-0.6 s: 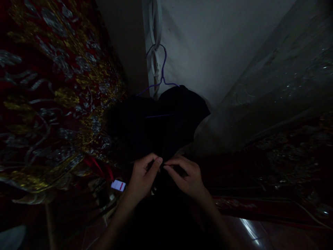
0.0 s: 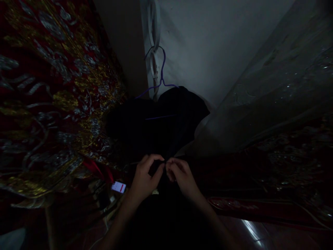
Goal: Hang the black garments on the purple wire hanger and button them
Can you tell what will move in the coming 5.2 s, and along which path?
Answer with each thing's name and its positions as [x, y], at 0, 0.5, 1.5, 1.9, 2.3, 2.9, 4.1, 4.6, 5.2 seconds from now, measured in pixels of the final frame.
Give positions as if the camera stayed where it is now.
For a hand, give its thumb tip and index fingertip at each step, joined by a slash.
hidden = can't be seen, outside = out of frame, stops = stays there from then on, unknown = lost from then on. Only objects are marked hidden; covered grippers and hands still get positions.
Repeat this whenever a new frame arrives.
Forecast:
black garment: [159, 132] [155, 133] [163, 134] [154, 129] [162, 132] [173, 159] [174, 127] [177, 131] [167, 129]
left hand: [160, 164]/[163, 161] [163, 160]/[157, 154] [160, 114]/[161, 115] [94, 115]/[98, 117] [137, 139]/[141, 142] [162, 161]/[162, 165] [135, 106]/[142, 102] [133, 104]/[133, 99] [121, 104]/[122, 105]
right hand: [168, 164]/[168, 172] [169, 126]/[168, 132] [166, 114]/[167, 121] [164, 136]/[164, 139] [162, 147]/[162, 143] [182, 116]/[176, 114] [216, 96]/[223, 84] unknown

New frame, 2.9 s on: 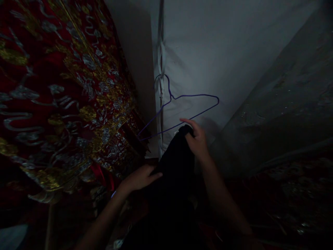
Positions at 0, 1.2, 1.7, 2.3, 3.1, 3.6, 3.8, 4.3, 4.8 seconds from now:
black garment: [172, 174] [175, 142] [179, 145] [169, 143] [160, 170] [164, 151] [160, 150] [160, 142] [161, 148]
purple wire hanger: [171, 101] [168, 100] [167, 104] [168, 105] [158, 145] [164, 104] [160, 106] stops
left hand: [162, 174]/[161, 178] [142, 119]/[149, 117] [140, 117]/[141, 113] [130, 117]/[131, 117] [154, 141]/[153, 147] [160, 98]/[160, 105] [162, 105]/[162, 108] [155, 163]/[156, 158] [164, 178]/[165, 178]
right hand: [184, 133]/[178, 129] [217, 117]/[224, 106] unknown

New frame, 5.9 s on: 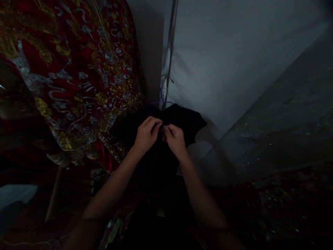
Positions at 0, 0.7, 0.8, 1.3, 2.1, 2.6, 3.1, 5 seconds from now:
black garment: [159, 149] [155, 155] [149, 167] [157, 161] [153, 149] [163, 138] [162, 136] [148, 140]
left hand: [159, 122]/[162, 122] [145, 144]/[147, 146] [152, 145]/[154, 148] [149, 159]/[148, 163] [137, 113]/[141, 108] [135, 107]/[137, 105] [138, 106]/[143, 103] [136, 142]/[134, 142]
right hand: [163, 127]/[160, 133] [151, 158]/[153, 153] [150, 157]/[150, 151] [167, 123]/[164, 116] [177, 132]/[176, 134] [201, 122]/[199, 125] [213, 116]/[196, 115] [155, 146]/[157, 144]

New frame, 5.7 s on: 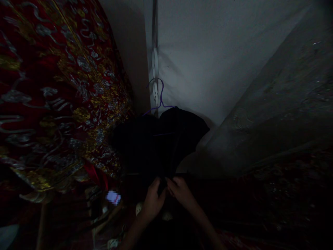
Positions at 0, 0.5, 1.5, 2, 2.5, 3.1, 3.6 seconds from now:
black garment: [160, 149] [161, 150] [151, 149] [150, 151] [151, 147] [166, 188] [167, 179]
left hand: [166, 187]/[166, 181] [164, 186]/[167, 186] [151, 126]/[155, 129] [156, 129]/[157, 131] [116, 136]/[117, 138] [166, 159]/[166, 157] [142, 171]/[143, 174]
right hand: [165, 178]/[171, 190] [166, 183]/[168, 190] [155, 131]/[155, 139] [159, 132]/[158, 138] [158, 158]/[158, 164] [167, 164]/[163, 165] [179, 127]/[173, 127]

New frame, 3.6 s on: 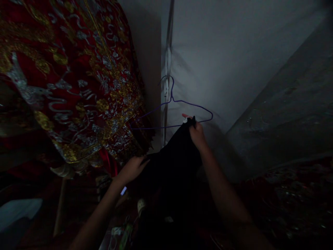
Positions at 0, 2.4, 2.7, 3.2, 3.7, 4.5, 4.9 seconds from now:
black garment: [172, 170] [172, 144] [172, 140] [149, 174] [158, 138] [163, 140] [163, 142]
purple wire hanger: [171, 106] [167, 102] [173, 95] [157, 136] [159, 86] [160, 99] [160, 99]
left hand: [149, 161]/[149, 164] [142, 110]/[142, 106] [155, 107]/[160, 98] [165, 143]/[166, 148] [162, 85]/[160, 94] [157, 159]/[159, 157] [165, 162]/[167, 162]
right hand: [187, 122]/[181, 122] [219, 120]/[205, 124] [214, 117]/[209, 126] [172, 178]/[168, 179] [167, 163]/[161, 172] [169, 156]/[169, 167] [166, 159]/[168, 168]

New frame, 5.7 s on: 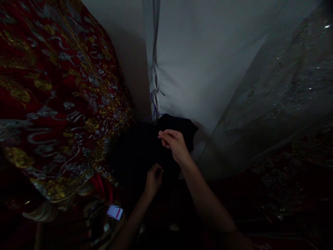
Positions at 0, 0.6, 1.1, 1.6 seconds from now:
black garment: [148, 156] [153, 158] [161, 152] [173, 194]
left hand: [163, 172]/[163, 174] [151, 133]/[154, 134] [134, 160]/[135, 162] [165, 165]/[166, 166]
right hand: [159, 131]/[160, 139] [159, 141]/[162, 147] [164, 164]/[167, 172] [166, 181]/[163, 168]

